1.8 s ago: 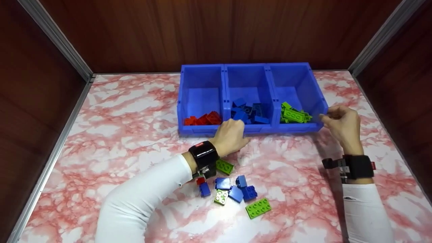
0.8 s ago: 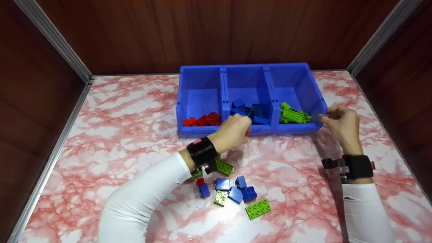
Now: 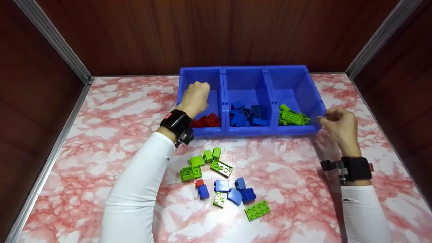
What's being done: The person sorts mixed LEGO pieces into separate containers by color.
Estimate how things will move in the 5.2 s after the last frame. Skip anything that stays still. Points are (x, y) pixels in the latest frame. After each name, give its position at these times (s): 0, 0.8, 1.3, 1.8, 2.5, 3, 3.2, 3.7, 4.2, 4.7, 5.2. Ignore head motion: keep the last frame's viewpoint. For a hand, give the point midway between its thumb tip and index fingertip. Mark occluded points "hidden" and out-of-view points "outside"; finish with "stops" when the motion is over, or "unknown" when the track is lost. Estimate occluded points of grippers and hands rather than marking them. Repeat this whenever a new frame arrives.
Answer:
small green brick: (208, 156) (208, 156) (208, 156) (208, 156) (210, 154) (210, 152) (211, 151) (239, 147) (276, 148) (294, 127) hidden
left hand: (209, 97) (208, 106) (214, 105) (225, 129) (215, 155) (213, 155) (216, 153) (244, 150) (279, 150) (296, 125) (297, 115)

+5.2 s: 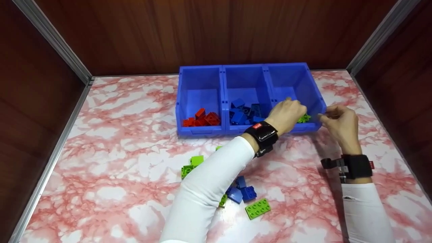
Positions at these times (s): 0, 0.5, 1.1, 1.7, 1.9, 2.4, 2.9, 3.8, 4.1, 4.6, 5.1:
small green brick: (218, 148) hidden hidden (221, 155) (221, 155) (231, 150) (264, 137) (311, 129) (312, 121) (312, 116) (311, 116)
left hand: (298, 113) (292, 115) (277, 131) (231, 155) (228, 156) (236, 154) (268, 141) (315, 130) (316, 121) (318, 115) (309, 118)

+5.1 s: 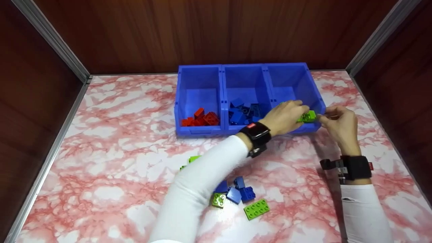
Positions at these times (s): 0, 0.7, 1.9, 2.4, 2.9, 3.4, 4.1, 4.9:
square green brick: (183, 167) hidden (188, 166) (209, 156) (255, 150) (294, 130) (297, 122) (300, 114)
left hand: (308, 118) (245, 143) (198, 171) (219, 161) (262, 153) (301, 136) (308, 113) (306, 110)

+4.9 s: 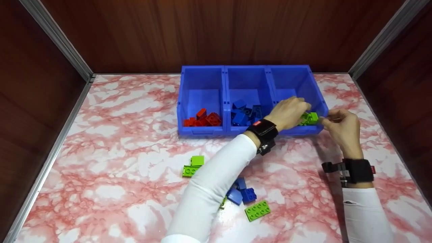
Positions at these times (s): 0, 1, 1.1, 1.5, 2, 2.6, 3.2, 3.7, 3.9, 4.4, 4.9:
square green brick: (197, 161) (197, 161) (197, 161) (197, 161) (199, 157) (197, 154) (213, 149) (261, 143) (281, 131) (297, 109) (294, 109)
left hand: (308, 113) (235, 147) (228, 148) (210, 155) (208, 156) (204, 153) (221, 153) (267, 146) (286, 136) (303, 112) (297, 107)

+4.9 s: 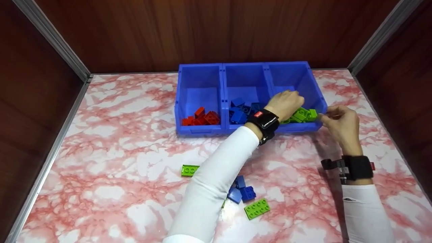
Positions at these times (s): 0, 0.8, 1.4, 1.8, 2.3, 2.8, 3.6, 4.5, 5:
flat green 2x4 plate: (190, 171) (190, 171) (190, 171) (190, 171) (195, 171) (210, 157) (284, 139) (307, 106) (302, 107)
left hand: (296, 104) (290, 111) (228, 144) (204, 163) (200, 171) (217, 158) (290, 139) (309, 106) (301, 107)

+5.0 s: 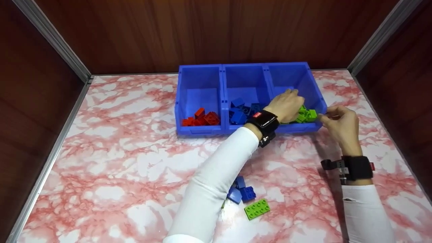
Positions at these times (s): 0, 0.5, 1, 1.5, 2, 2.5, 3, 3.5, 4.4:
flat green 2x4 plate: (213, 172) (213, 172) (213, 172) (212, 170) (212, 164) (209, 158) (214, 159) (257, 146) (303, 103)
left hand: (300, 108) (301, 109) (249, 144) (221, 168) (218, 161) (217, 155) (220, 162) (264, 147) (308, 102)

